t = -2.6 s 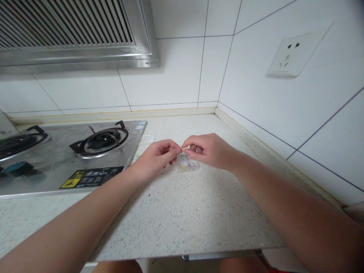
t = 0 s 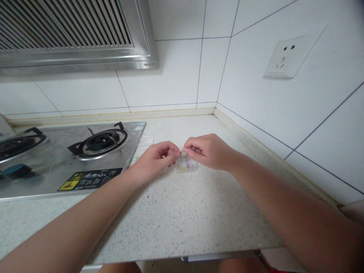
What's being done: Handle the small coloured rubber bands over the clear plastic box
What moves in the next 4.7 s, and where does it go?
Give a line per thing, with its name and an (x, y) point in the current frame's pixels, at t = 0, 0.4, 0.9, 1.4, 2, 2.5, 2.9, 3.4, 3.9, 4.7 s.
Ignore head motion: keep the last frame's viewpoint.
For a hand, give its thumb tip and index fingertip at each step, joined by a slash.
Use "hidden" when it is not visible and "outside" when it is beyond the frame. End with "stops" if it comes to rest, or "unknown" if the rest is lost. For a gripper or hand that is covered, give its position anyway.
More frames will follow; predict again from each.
small white rubber band: (182, 151) (182, 151) (182, 150) (183, 149) (191, 142) (184, 142) (183, 145) (181, 150) stops
right hand: (185, 150)/(187, 153) (186, 151)/(186, 152) (186, 151)/(186, 151) (186, 148)/(186, 151) (189, 143)/(186, 146) (185, 144)/(187, 147) (183, 149)/(184, 147) (183, 154)/(183, 152) (183, 157)/(182, 156) (182, 152)/(184, 152)

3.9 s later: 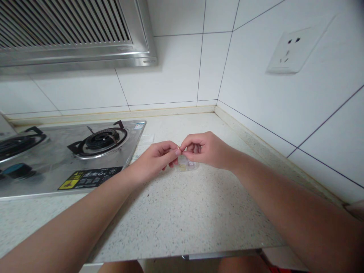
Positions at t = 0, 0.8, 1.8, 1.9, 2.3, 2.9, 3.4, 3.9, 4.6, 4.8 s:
left hand: (182, 151)/(178, 160) (181, 152)/(180, 160) (164, 146)/(165, 149) (164, 147)/(165, 150) (165, 148)/(165, 152) (143, 146)/(144, 147) (136, 156)/(137, 157) (137, 157)/(138, 159) (170, 153)/(170, 155) (175, 150)/(174, 152)
right hand: (184, 155)/(182, 154) (183, 150)/(184, 151) (185, 161)/(187, 161) (185, 161)/(186, 162) (185, 160)/(188, 163) (188, 155)/(190, 158) (188, 155)/(190, 157) (189, 155)/(191, 158) (188, 154)/(187, 156) (185, 156)/(184, 156)

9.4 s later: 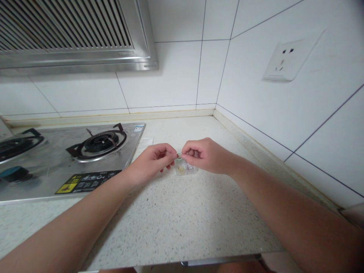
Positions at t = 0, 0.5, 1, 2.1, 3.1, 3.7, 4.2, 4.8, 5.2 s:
small pale rubber band: (180, 155) (180, 155) (183, 154) (186, 152) (191, 153) (192, 149) (187, 149) stops
right hand: (183, 158)/(186, 159) (182, 158)/(185, 157) (184, 156)/(184, 156) (187, 154)/(182, 154) (192, 152)/(191, 154) (194, 148)/(196, 153) (185, 148)/(189, 151) (184, 149)/(184, 151) (185, 148)/(182, 152)

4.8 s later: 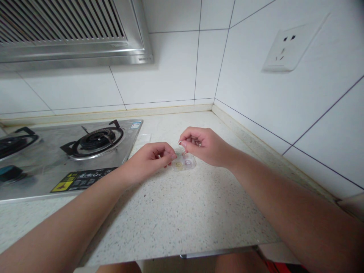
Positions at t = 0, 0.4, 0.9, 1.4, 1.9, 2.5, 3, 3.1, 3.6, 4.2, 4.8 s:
small pale rubber band: (180, 143) (181, 143) (179, 143) (178, 144) (178, 145) (178, 145) (174, 148) stops
left hand: (176, 156)/(174, 162) (176, 156)/(173, 162) (176, 157)/(174, 162) (176, 157)/(174, 162) (176, 158)/(174, 163) (176, 157)/(174, 163) (174, 148)/(173, 158) (174, 149)/(175, 156) (176, 151)/(178, 154) (175, 149)/(178, 144) (175, 149)/(175, 153)
right hand: (181, 144)/(181, 146) (182, 143)/(179, 147) (181, 143)/(179, 146) (180, 145)/(178, 147) (180, 146)/(179, 147) (180, 146)/(178, 148) (178, 152)/(176, 152) (178, 153)/(175, 152) stops

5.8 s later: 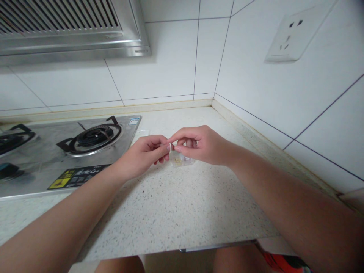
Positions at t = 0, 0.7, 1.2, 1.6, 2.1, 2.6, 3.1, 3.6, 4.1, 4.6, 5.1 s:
small pale rubber band: (171, 147) (172, 149) (174, 145) (174, 143) (173, 143) (189, 142) hidden hidden hidden hidden hidden
left hand: (173, 147)/(172, 154) (173, 147)/(174, 154) (172, 146)/(172, 149) (172, 145)/(171, 148) (173, 145)/(172, 148) (167, 143)/(167, 146) (151, 138)/(151, 140) (149, 140)/(148, 142) (149, 140)/(148, 142) (136, 145)/(135, 146) (133, 154)/(136, 156)
right hand: (176, 150)/(169, 145) (176, 149)/(178, 148) (178, 146)/(180, 146) (177, 146)/(179, 145) (176, 145)/(177, 144) (190, 141)/(191, 141) (191, 153)/(191, 154) (184, 147)/(183, 148) (183, 146)/(181, 146) (187, 144)/(185, 144) (187, 145)/(185, 145)

